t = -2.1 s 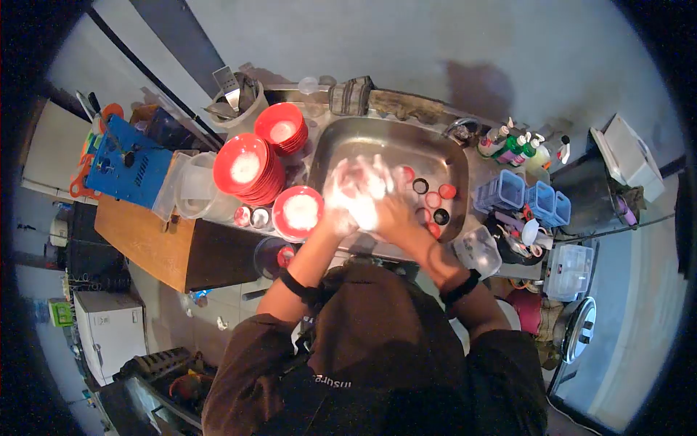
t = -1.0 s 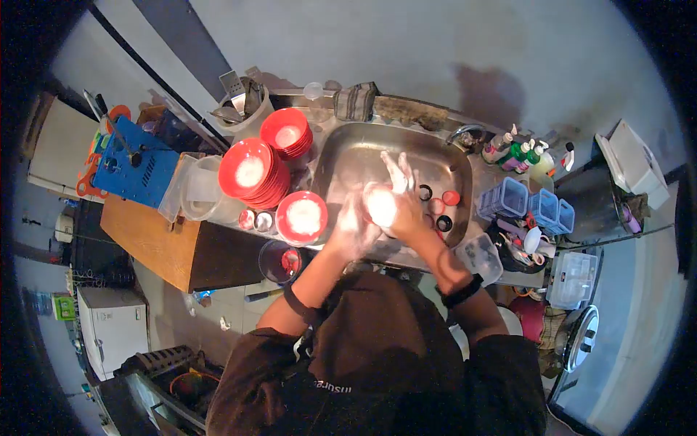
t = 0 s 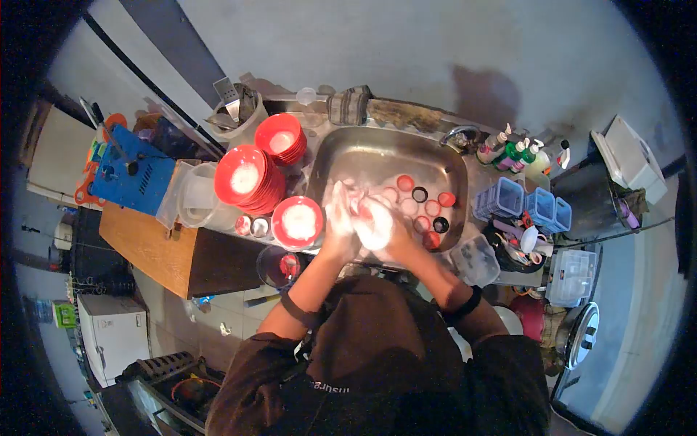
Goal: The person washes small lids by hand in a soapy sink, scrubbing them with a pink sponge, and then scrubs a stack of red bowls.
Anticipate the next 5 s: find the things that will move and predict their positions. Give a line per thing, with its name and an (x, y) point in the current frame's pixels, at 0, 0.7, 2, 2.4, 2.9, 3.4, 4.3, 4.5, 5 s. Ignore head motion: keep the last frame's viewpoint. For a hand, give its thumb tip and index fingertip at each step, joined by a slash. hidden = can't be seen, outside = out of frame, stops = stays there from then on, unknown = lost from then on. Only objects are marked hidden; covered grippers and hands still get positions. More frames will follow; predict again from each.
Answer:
pink sponge: (367, 213) (375, 207) (370, 208) (366, 213) (372, 217) (376, 210) (385, 218) (380, 212) (376, 202)
small red lid: (354, 205) hidden hidden (352, 210) hidden hidden (372, 218) (370, 216) (366, 208)
left hand: (340, 186)/(360, 183) (361, 196)/(377, 190) (350, 193)/(366, 192) (343, 187)/(356, 186) (351, 187)/(363, 186) (370, 190)/(377, 192) (373, 199)/(386, 203) (377, 207)/(381, 205) (362, 200)/(370, 196)
right hand: (359, 218)/(355, 208) (362, 217)/(363, 194) (360, 220)/(358, 201) (361, 231)/(356, 213) (363, 230)/(363, 213) (370, 228)/(367, 218) (371, 232)/(371, 228) (367, 231)/(371, 224) (375, 210)/(375, 195)

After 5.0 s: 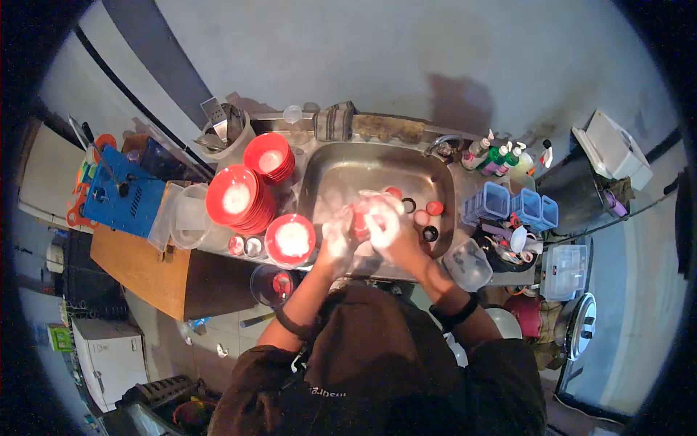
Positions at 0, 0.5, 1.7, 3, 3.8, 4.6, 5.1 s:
pink sponge: (368, 215) (364, 221) (358, 209) (359, 204) (348, 225) (360, 217) (362, 223)
small red lid: (358, 221) (350, 226) (347, 217) (348, 221) (339, 221) (351, 213) hidden
left hand: (355, 214)/(362, 209) (336, 207)/(361, 198) (333, 201)/(357, 191) (336, 209)/(351, 204) (331, 213)/(350, 214) (345, 204)/(360, 202) (347, 208)/(357, 203)
right hand: (368, 223)/(367, 209) (359, 238)/(356, 221) (353, 226)/(355, 205) (352, 227)/(359, 199) (350, 249)/(338, 235) (356, 239)/(352, 229) (352, 232)/(352, 219)

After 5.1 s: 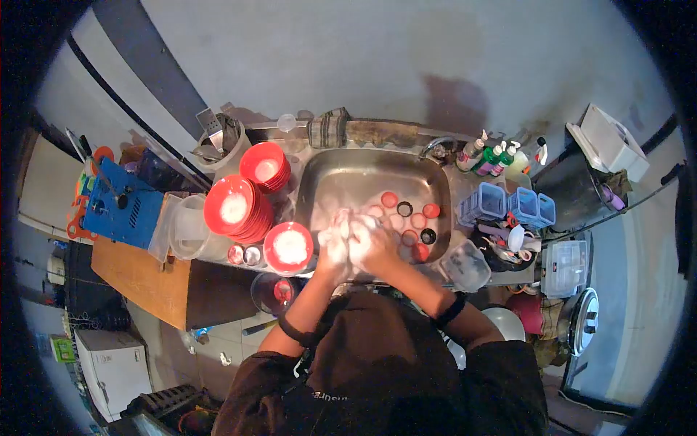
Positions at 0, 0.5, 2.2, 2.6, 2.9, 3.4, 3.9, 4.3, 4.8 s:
pink sponge: (357, 229) (350, 235) (321, 230) (296, 243) (291, 227) (301, 248) (288, 284) (317, 245) (366, 241)
small red lid: hidden hidden hidden hidden hidden hidden (279, 246) (245, 264) (234, 257)
left hand: (342, 214)/(352, 210) (336, 216)/(342, 207) (318, 226)/(326, 219) (283, 227)/(296, 217) (277, 229)/(293, 220) (269, 221)/(290, 211) (257, 246)/(266, 236) (237, 263)/(244, 258) (233, 263)/(233, 268)
right hand: (348, 238)/(347, 225) (344, 237)/(343, 230) (317, 242)/(313, 222) (295, 259)/(287, 236) (290, 246)/(292, 232) (304, 259)/(294, 231) (296, 281)/(279, 265) (307, 253)/(305, 231) (354, 244)/(353, 230)

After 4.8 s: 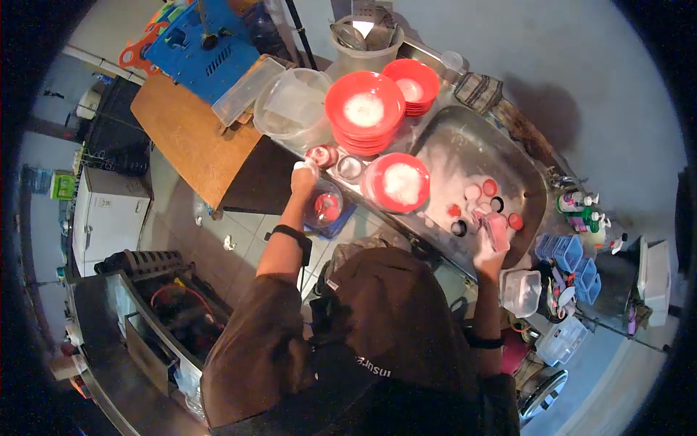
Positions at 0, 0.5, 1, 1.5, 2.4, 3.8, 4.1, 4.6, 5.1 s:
pink sponge: (495, 231) (511, 247) (545, 247) (549, 284) (554, 296) (488, 220) (497, 228) (493, 238) (518, 211)
small red lid: hidden hidden (473, 209) (473, 209) (459, 203) hidden hidden hidden (508, 206)
left hand: (315, 162)/(311, 167) (320, 167)/(316, 164) (464, 223)/(460, 221) (459, 218)/(458, 213) (454, 213)/(448, 209) (501, 187)/(513, 191) (498, 187)/(503, 184) (503, 188)/(517, 198) (513, 193)/(519, 190)
right hand: (484, 226)/(490, 213) (501, 241)/(503, 230) (535, 245)/(535, 239) (540, 282)/(542, 275) (551, 293)/(549, 289) (486, 224)/(498, 208) (491, 233)/(500, 209) (486, 237)/(499, 215) (509, 204)/(522, 196)

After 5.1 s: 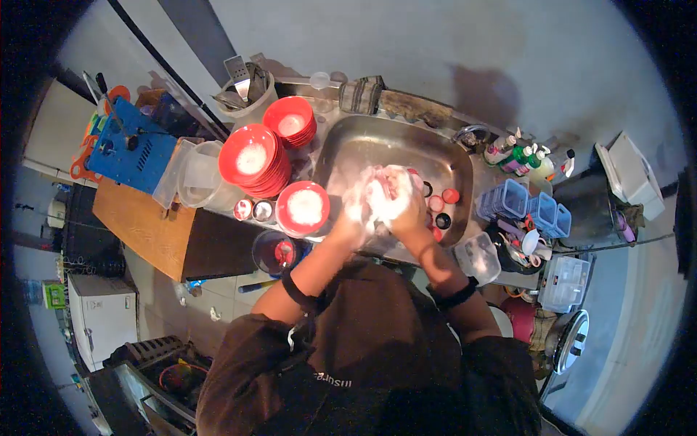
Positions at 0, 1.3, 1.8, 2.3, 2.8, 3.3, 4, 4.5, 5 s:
pink sponge: (389, 185) (404, 177) (413, 171) (408, 168) (399, 160) (380, 177) (367, 191) (357, 194) (375, 195)
small red lid: (376, 185) (386, 178) (387, 175) (389, 188) (375, 179) (365, 185) (352, 193) (344, 194) (346, 202)
left hand: (367, 171)/(384, 166) (384, 176)/(381, 169) (379, 180)/(384, 177) (381, 188)/(388, 188) (367, 178)/(376, 168) (374, 188)/(379, 171) (344, 169)/(365, 164) (332, 171)/(349, 168) (338, 188)/(351, 185)
right hand: (374, 183)/(389, 169) (396, 166)/(395, 159) (411, 174)/(410, 164) (392, 175)/(389, 167) (372, 183)/(370, 167) (368, 180)/(366, 165) (358, 200)/(355, 184) (355, 216)/(346, 194) (355, 217)/(343, 202)

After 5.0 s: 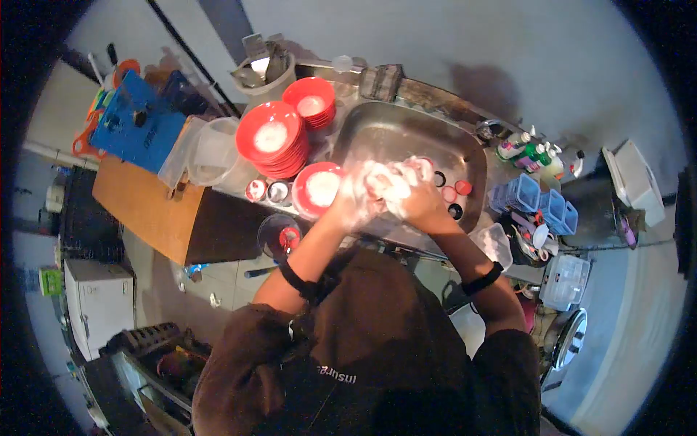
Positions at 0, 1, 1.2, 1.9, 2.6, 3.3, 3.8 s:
pink sponge: (408, 177) (332, 219) (344, 191) (365, 169) (400, 160) (427, 151) (422, 153)
small red lid: (376, 183) (320, 185) (308, 180) (340, 179) (391, 163) (410, 169) (405, 183)
left hand: (370, 168)/(382, 167) (311, 163)/(329, 162) (291, 158)/(319, 158) (344, 170)/(349, 170) (394, 172)/(392, 154) (398, 189)/(402, 155) (413, 199)/(405, 164)
right hand: (386, 198)/(376, 182) (324, 199)/(323, 193) (333, 182)/(332, 164) (348, 181)/(344, 170) (384, 175)/(389, 150) (450, 140)/(419, 136) (409, 146)/(407, 142)

